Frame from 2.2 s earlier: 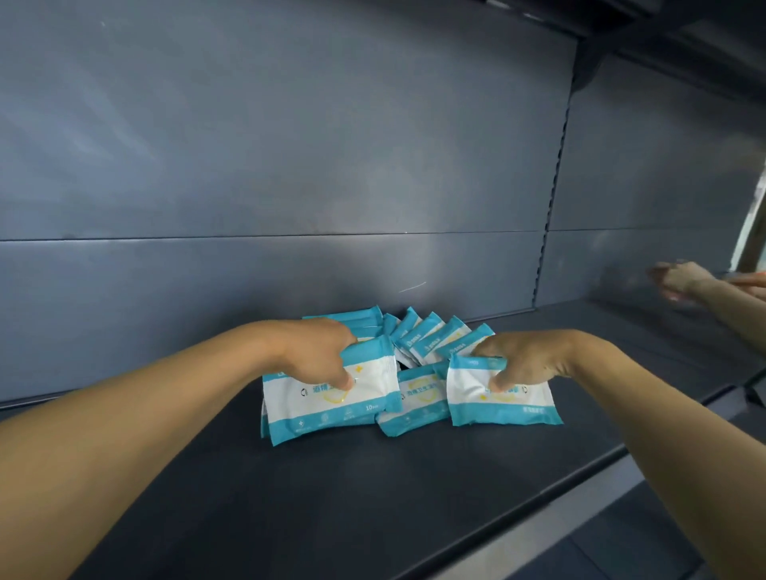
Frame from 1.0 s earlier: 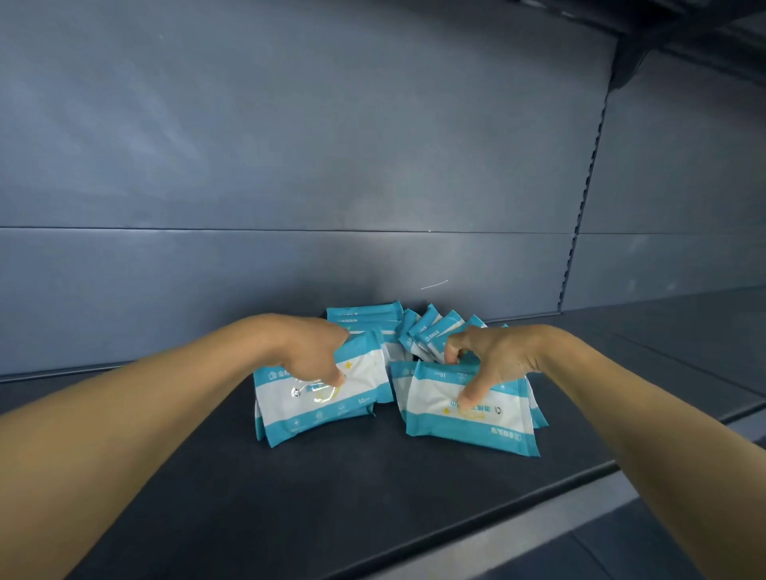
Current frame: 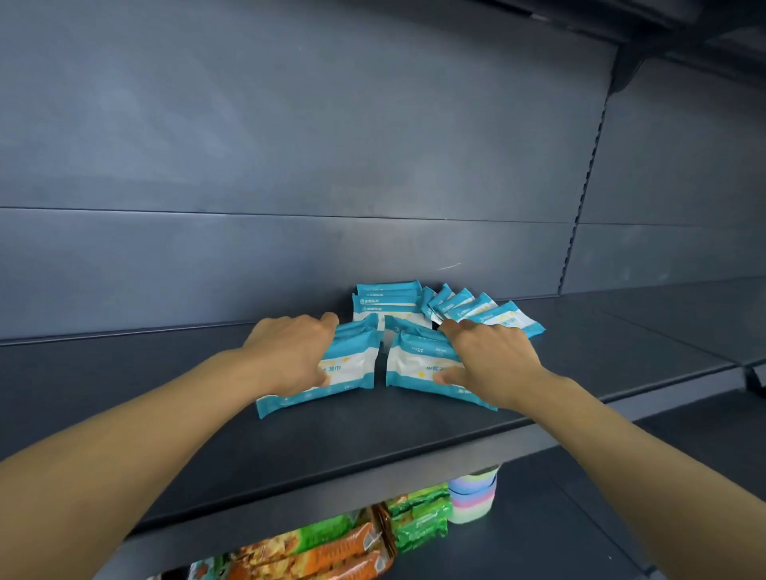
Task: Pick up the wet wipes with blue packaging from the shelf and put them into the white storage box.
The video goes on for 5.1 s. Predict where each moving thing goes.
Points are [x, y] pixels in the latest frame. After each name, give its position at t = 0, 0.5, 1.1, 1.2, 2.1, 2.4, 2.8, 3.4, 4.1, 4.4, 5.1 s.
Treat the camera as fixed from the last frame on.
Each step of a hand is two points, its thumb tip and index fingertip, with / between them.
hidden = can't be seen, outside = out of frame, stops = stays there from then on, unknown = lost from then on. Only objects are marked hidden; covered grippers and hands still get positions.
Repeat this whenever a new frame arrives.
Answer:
bunch of teal wet wipe packs: [321, 368] [393, 556] outside outside outside outside outside hidden hidden hidden hidden
bunch of teal wet wipe packs: [437, 366] outside outside outside outside outside outside hidden hidden hidden hidden
left hand: [329, 368]/[327, 324] [416, 507]/[392, 425] outside outside outside outside outside outside/[480, 571] [403, 364]/[401, 337] [400, 323]/[397, 298] [456, 301]/[431, 281]
right hand: [429, 362]/[442, 323] [549, 515]/[591, 473] outside outside outside outside outside outside [537, 365]/[524, 333] [543, 335]/[518, 300] [517, 333]/[496, 307]

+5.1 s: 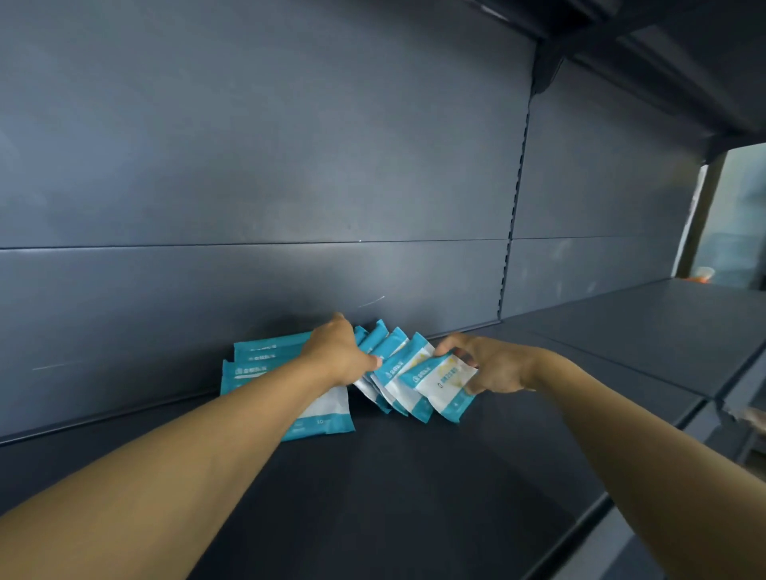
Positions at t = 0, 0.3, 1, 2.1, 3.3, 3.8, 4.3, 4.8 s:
bunch of teal wet wipe packs: [413, 373] [417, 373] [438, 389] [160, 482] [156, 441] [152, 443] [130, 453] [77, 539]
bunch of teal wet wipe packs: [281, 385] [281, 385] [281, 385] [281, 385] [294, 378] [288, 391] [281, 397] [343, 399]
left hand: [381, 355]/[345, 327] [382, 365]/[377, 342] [436, 403]/[415, 357] [154, 527]/[159, 432] [164, 473]/[172, 385] [186, 464]/[166, 392] [168, 473]/[147, 403] [142, 553]/[84, 467]
right hand: [464, 390]/[433, 354] [456, 390]/[449, 337] [463, 413]/[458, 340] [307, 423]/[319, 356] [303, 408]/[304, 350] [282, 412]/[287, 356] [262, 430]/[284, 360] [331, 434]/[373, 367]

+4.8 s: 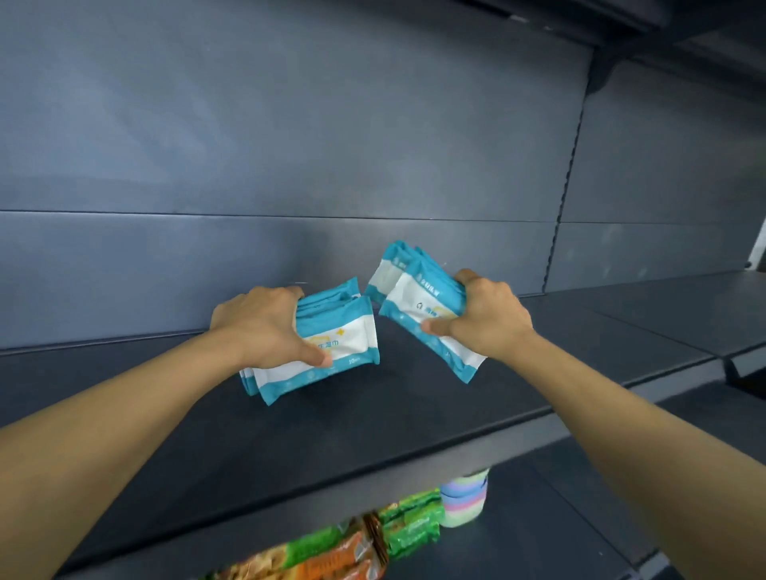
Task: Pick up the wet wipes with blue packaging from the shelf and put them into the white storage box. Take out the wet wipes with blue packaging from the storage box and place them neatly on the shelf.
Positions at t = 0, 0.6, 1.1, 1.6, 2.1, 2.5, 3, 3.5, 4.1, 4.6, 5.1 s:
bunch of teal wet wipe packs: [314, 342] outside outside outside outside outside outside outside hidden hidden hidden
bunch of teal wet wipe packs: [426, 309] outside outside outside outside outside outside outside hidden hidden hidden
left hand: [332, 361]/[301, 322] outside outside outside outside outside outside outside unknown
right hand: [421, 322]/[445, 291] outside outside outside outside outside outside outside outside outside outside

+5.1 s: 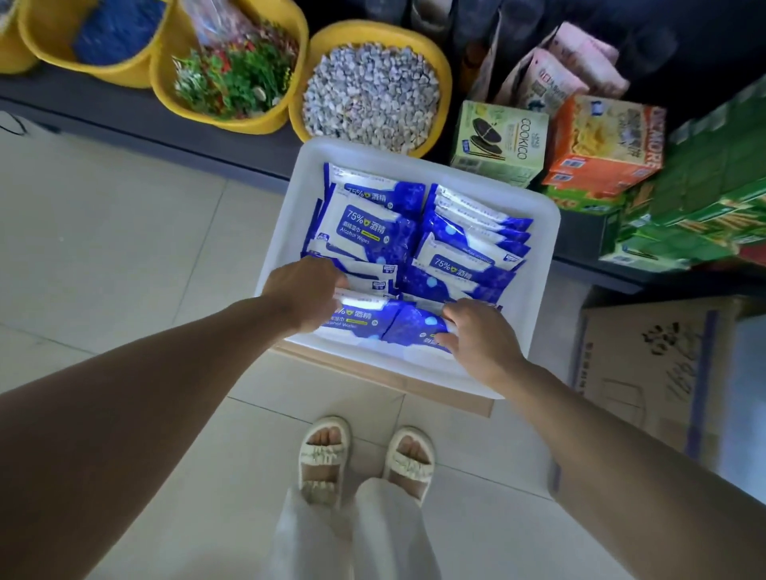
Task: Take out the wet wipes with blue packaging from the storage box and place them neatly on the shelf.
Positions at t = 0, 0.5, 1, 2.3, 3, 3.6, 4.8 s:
dark blue alcohol wipes pack: [357, 315] [347, 209] hidden hidden hidden hidden hidden
dark blue alcohol wipes pack: [421, 328] [521, 242] hidden hidden hidden hidden hidden
left hand: [340, 294]/[345, 278] [290, 178]/[313, 186] unknown
right hand: [429, 331]/[442, 310] [526, 225]/[539, 188] unknown

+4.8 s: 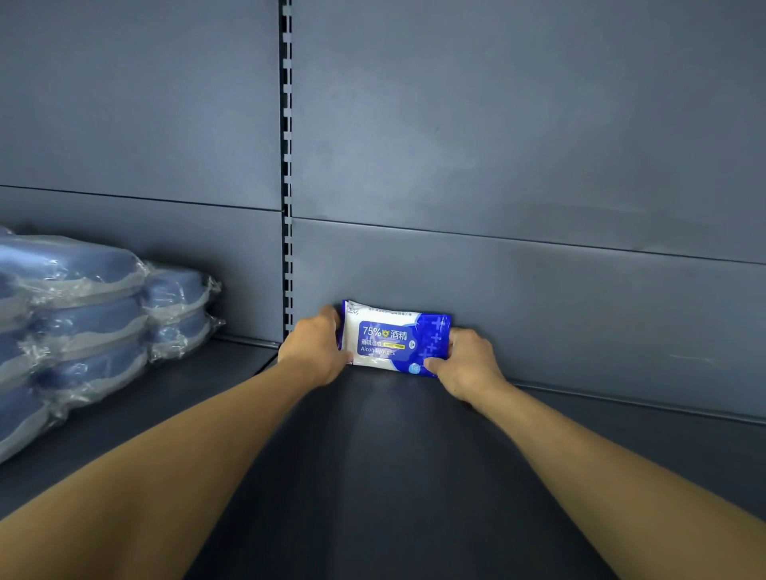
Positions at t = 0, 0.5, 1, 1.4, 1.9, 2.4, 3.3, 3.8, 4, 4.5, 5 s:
dark blue alcohol wipes pack: [395, 340] [392, 336] [393, 339] [394, 338] [393, 339] [399, 322] stops
left hand: [349, 354]/[333, 329] [341, 351]/[333, 329] [340, 350]/[334, 331] [344, 354]/[333, 332] [342, 357]/[318, 324] [286, 406]/[275, 370] unknown
right hand: [423, 357]/[432, 340] [436, 339]/[438, 340] [429, 352]/[430, 351] [416, 355]/[430, 342] [432, 352]/[462, 338] [407, 445]/[431, 380] unknown

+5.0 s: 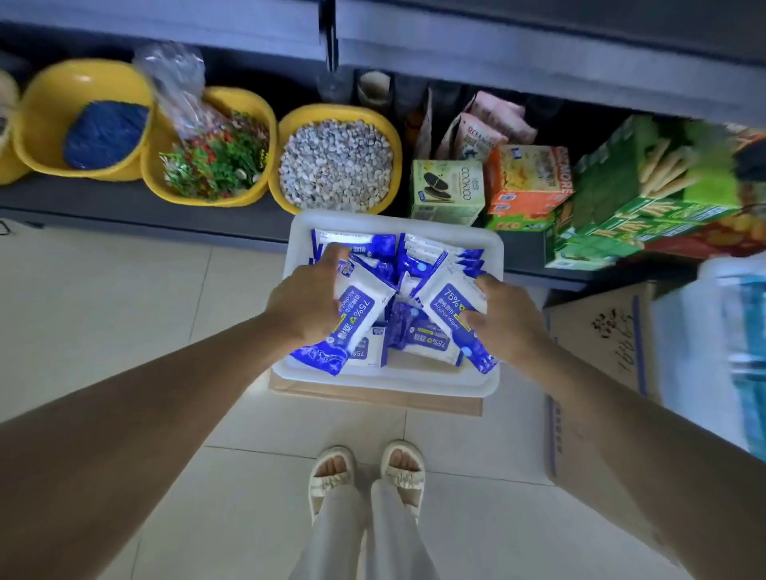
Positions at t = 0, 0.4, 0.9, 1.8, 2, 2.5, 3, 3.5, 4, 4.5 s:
dark blue alcohol wipes pack: [347, 317] outside hidden hidden hidden hidden hidden hidden hidden hidden
dark blue alcohol wipes pack: [457, 311] [649, 34] hidden hidden hidden hidden hidden hidden hidden hidden
left hand: [335, 296]/[348, 256] outside unknown
right hand: [463, 307]/[474, 291] outside unknown

